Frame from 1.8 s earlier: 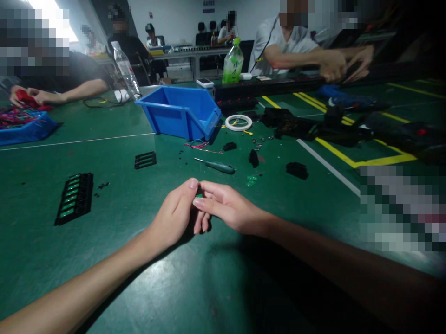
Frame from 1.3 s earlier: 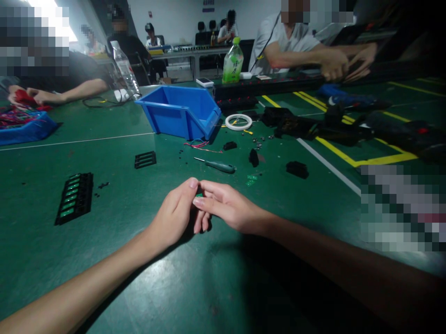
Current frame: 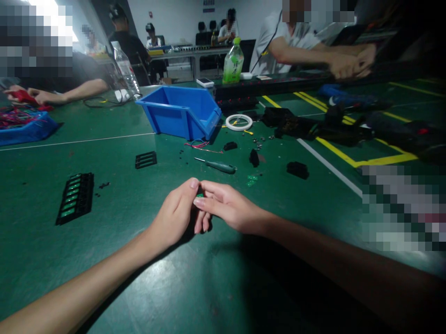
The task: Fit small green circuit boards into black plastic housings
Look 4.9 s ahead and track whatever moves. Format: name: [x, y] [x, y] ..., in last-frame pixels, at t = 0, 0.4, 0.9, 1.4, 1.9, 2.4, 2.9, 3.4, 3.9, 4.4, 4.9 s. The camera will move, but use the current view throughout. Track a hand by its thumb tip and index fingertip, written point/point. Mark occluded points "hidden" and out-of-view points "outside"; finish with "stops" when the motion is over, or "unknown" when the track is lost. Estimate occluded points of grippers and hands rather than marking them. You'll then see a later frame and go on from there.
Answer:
small green circuit board in black housing: [200, 196] [200, 195] [200, 195] [200, 196] [200, 195] [200, 194] [200, 195] [200, 195] [207, 180] [207, 184] [206, 186]
left hand: [198, 180]/[208, 205] [199, 180]/[208, 206] [199, 181]/[208, 205] [199, 180]/[208, 206] [199, 180]/[208, 206] [198, 180]/[207, 206] [199, 181]/[204, 207] [198, 181]/[207, 206] [212, 195]/[213, 172] [209, 195]/[209, 183] [208, 195]/[208, 187]
right hand: [190, 201]/[183, 200] [190, 201]/[183, 199] [191, 202]/[183, 200] [191, 201]/[183, 200] [191, 201]/[182, 199] [192, 202]/[182, 199] [192, 201]/[184, 201] [191, 201]/[182, 199] [202, 183]/[196, 184] [199, 188]/[191, 187] [199, 190]/[191, 189]

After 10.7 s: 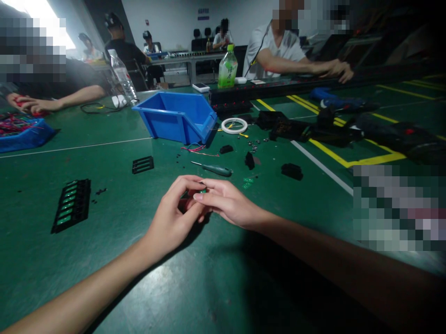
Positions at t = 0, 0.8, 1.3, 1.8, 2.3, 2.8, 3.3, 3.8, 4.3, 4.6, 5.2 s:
right hand: [192, 197]/[186, 194] [201, 179]/[182, 184] stops

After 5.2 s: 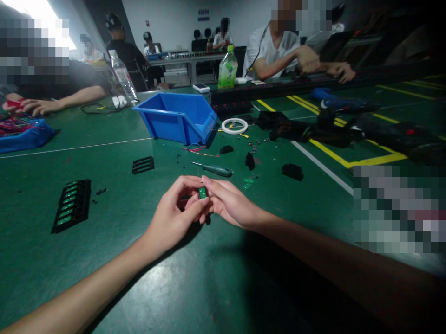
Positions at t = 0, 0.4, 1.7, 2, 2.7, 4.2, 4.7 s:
right hand: [201, 178]/[183, 186] [201, 178]/[183, 185] [196, 193]/[186, 193] [193, 194]/[186, 195] stops

